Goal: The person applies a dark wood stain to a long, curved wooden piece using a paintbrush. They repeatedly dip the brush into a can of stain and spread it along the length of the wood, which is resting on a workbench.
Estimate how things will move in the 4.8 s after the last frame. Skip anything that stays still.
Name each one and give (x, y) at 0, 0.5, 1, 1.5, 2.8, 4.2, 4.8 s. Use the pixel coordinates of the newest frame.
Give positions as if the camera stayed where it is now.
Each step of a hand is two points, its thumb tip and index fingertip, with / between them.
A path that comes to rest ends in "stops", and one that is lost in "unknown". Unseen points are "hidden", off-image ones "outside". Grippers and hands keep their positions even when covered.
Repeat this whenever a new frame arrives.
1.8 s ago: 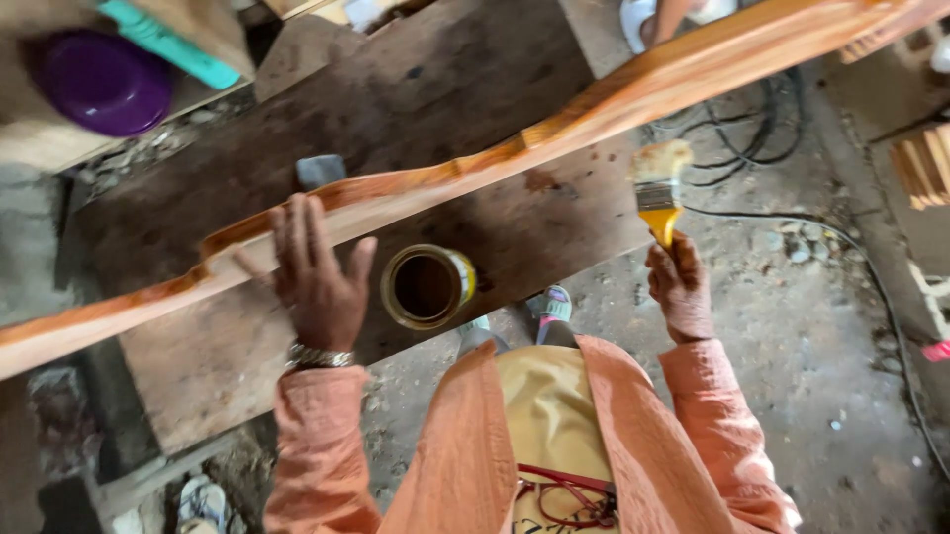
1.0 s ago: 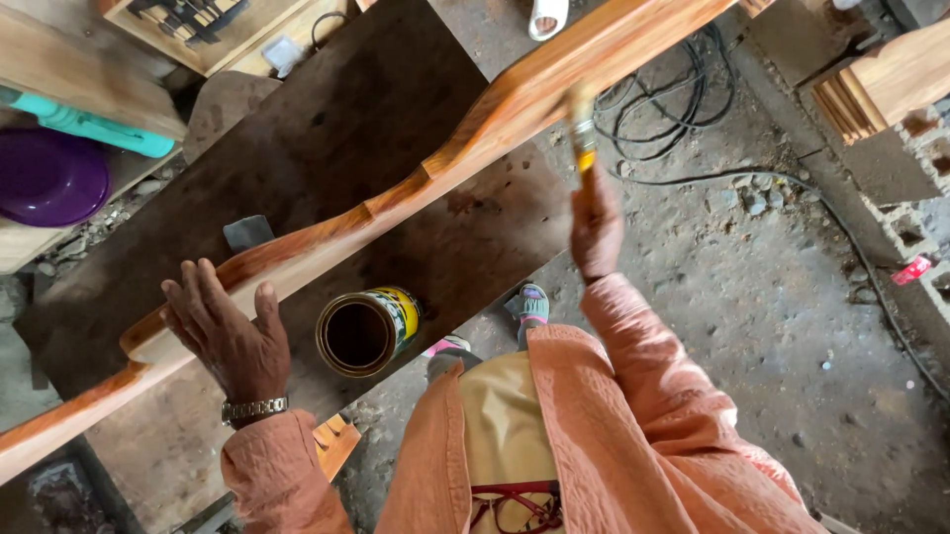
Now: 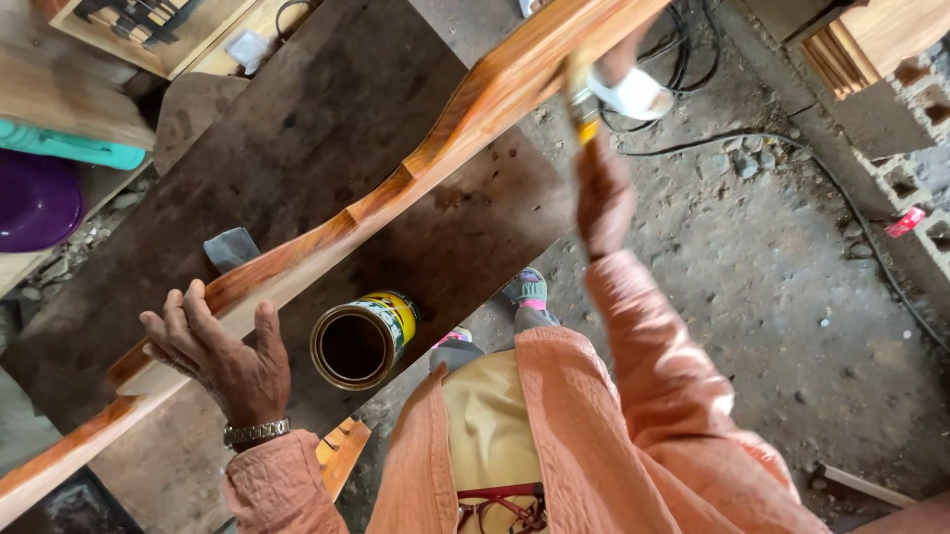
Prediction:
yellow-handled paintbrush: (585, 119) (540, 155) (548, 144) (671, 60) (660, 63) (585, 119) (578, 124)
right hand: (582, 154)/(596, 128) (562, 180)/(567, 152) (559, 183)/(569, 153) (681, 96)/(691, 79) (664, 101)/(653, 96) (590, 154)/(603, 130) (585, 157)/(579, 141)

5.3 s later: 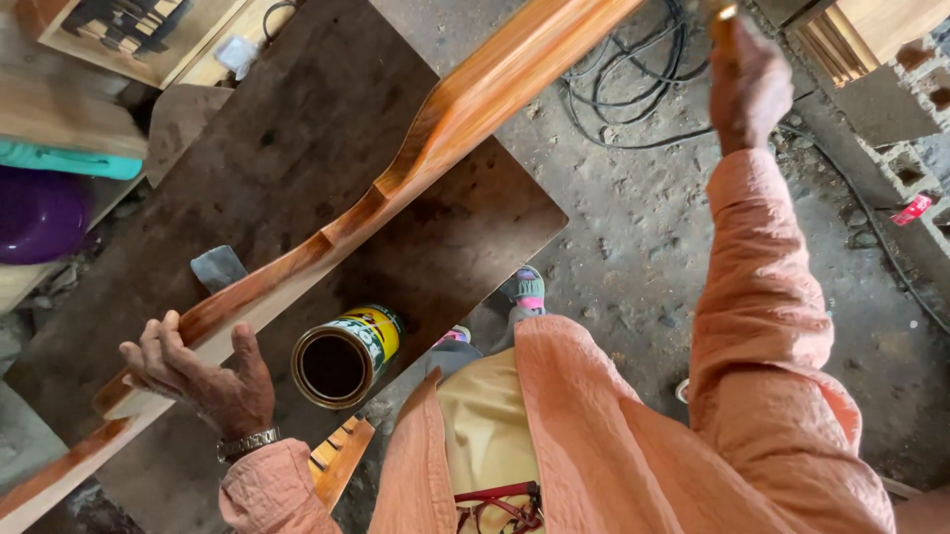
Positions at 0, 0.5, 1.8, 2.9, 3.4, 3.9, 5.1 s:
yellow-handled paintbrush: (723, 18) (583, 106) (683, 43) (593, 95) (653, 40) (661, 44) (636, 52)
right hand: (717, 31)/(725, 24) (603, 138)/(608, 107) (690, 77)/(682, 75) (611, 125)/(613, 100) (650, 73)/(647, 39) (661, 90)/(669, 50) (641, 101)/(624, 79)

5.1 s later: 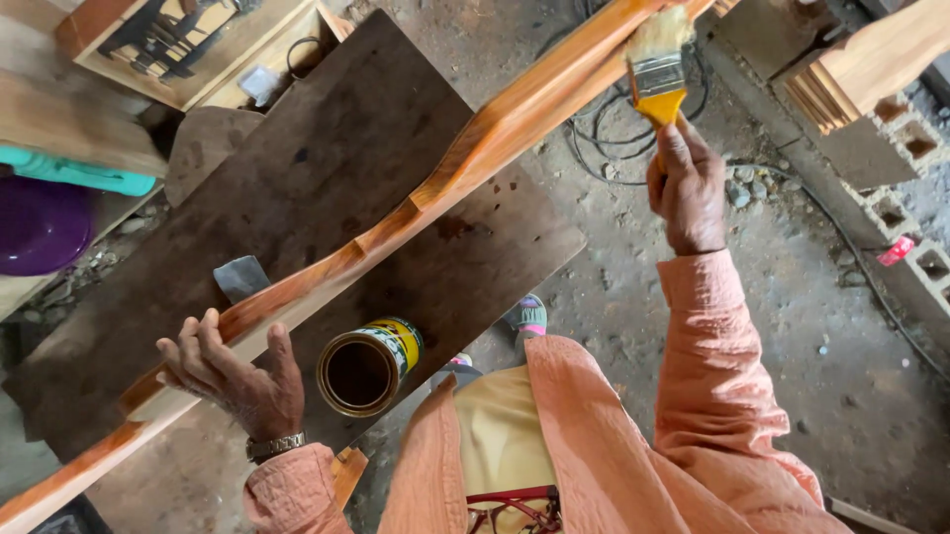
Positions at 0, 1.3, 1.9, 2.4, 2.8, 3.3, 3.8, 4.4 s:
yellow-handled paintbrush: (659, 89) (542, 176) (509, 207) (757, 44) (487, 217) (582, 128) (649, 124) (523, 203)
right hand: (665, 131)/(646, 112) (561, 220)/(554, 196) (529, 236)/(517, 226) (741, 85)/(723, 97) (508, 256)/(500, 228) (579, 180)/(577, 160) (639, 169)/(637, 151) (541, 236)/(531, 220)

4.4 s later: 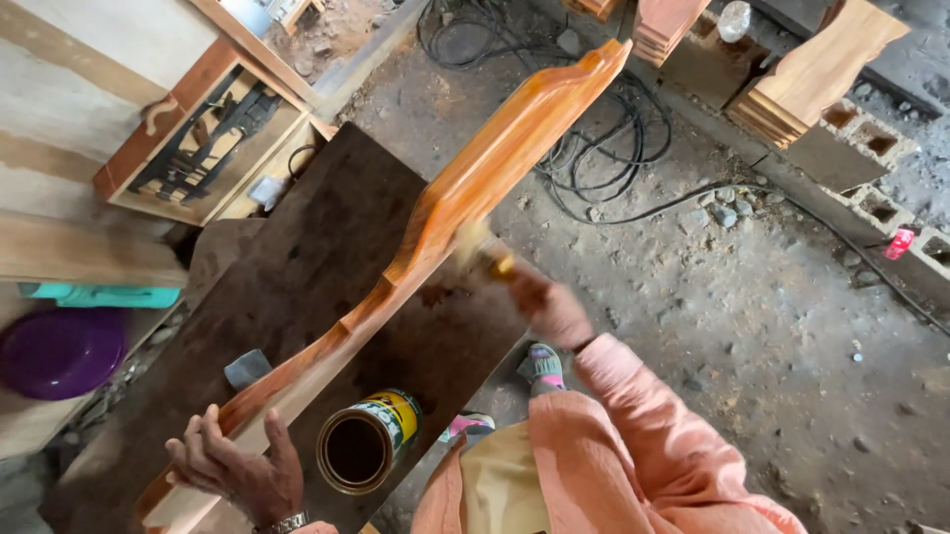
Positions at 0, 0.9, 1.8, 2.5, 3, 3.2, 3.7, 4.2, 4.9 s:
yellow-handled paintbrush: (493, 260) (527, 220) (559, 181) (523, 226) (554, 180) (486, 258) (539, 204) (471, 286) (465, 283)
right hand: (514, 287)/(504, 274) (542, 237)/(546, 229) (573, 206)/(572, 196) (535, 245)/(538, 241) (556, 200)/(551, 213) (494, 278)/(494, 278) (547, 232)/(540, 240) (491, 301)/(486, 302) (474, 306)/(483, 309)

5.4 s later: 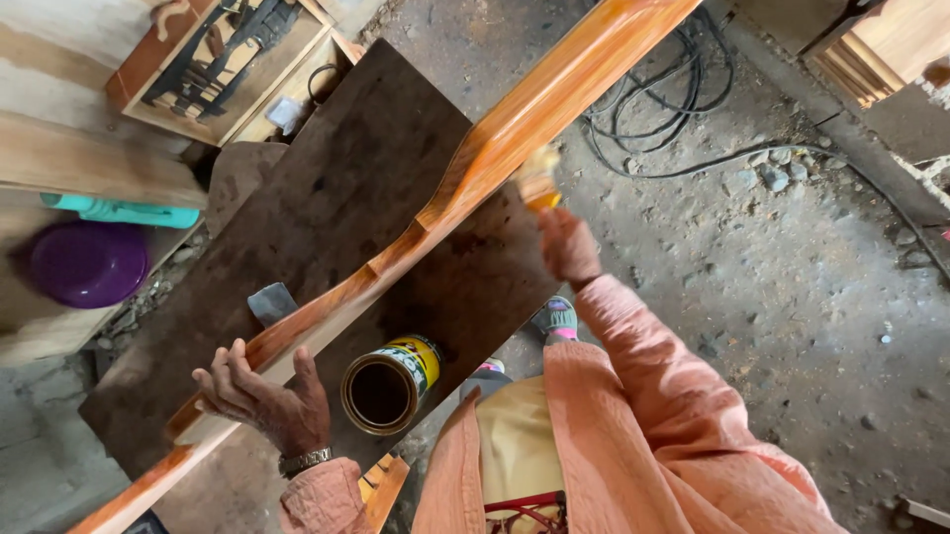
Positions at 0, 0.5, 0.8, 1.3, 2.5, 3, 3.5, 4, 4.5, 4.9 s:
yellow-handled paintbrush: (540, 191) (606, 139) (545, 177) (485, 269) (565, 171) (588, 161) (551, 187) (548, 187) (574, 175) (639, 88)
long curved wooden board: (356, 297) (348, 301) (345, 303) (335, 307) (356, 299) (358, 299) (357, 294) (351, 287) stops
left hand: (300, 353)/(240, 348) (296, 358)/(230, 354) (293, 354)/(227, 352) (285, 360)/(204, 362) (227, 360)/(194, 336) (228, 349)/(198, 335) (222, 336)/(199, 326) (209, 304)/(206, 331) (209, 314)/(205, 316) (272, 318)/(207, 319)
right hand: (552, 230)/(537, 221) (608, 187)/(594, 176) (548, 202)/(540, 214) (503, 288)/(509, 303) (568, 201)/(563, 185) (592, 182)/(584, 181) (553, 210)/(550, 195) (552, 212)/(554, 199) (578, 195)/(585, 182) (636, 113)/(642, 103)

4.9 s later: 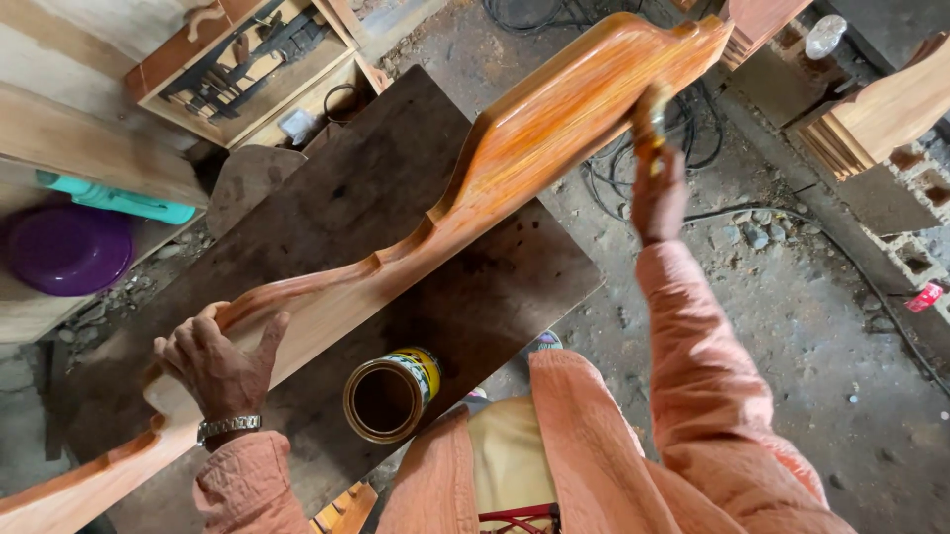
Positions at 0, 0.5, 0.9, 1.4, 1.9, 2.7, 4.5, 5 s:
yellow-handled paintbrush: (650, 142) (617, 179) (534, 218) (592, 182) (494, 238) (557, 176) (687, 116) (447, 302)
left hand: (284, 317)/(219, 311) (292, 325)/(217, 304) (288, 339)/(219, 309) (279, 330)/(212, 299) (281, 329)/(215, 301) (280, 333)/(215, 310) (275, 329)/(208, 310) (273, 323)/(205, 296)
right hand: (646, 164)/(652, 155) (615, 203)/(620, 196) (520, 249)/(532, 217) (579, 221)/(588, 196) (514, 282)/(507, 259) (568, 228)/(563, 185) (665, 150)/(671, 130) (484, 313)/(472, 290)

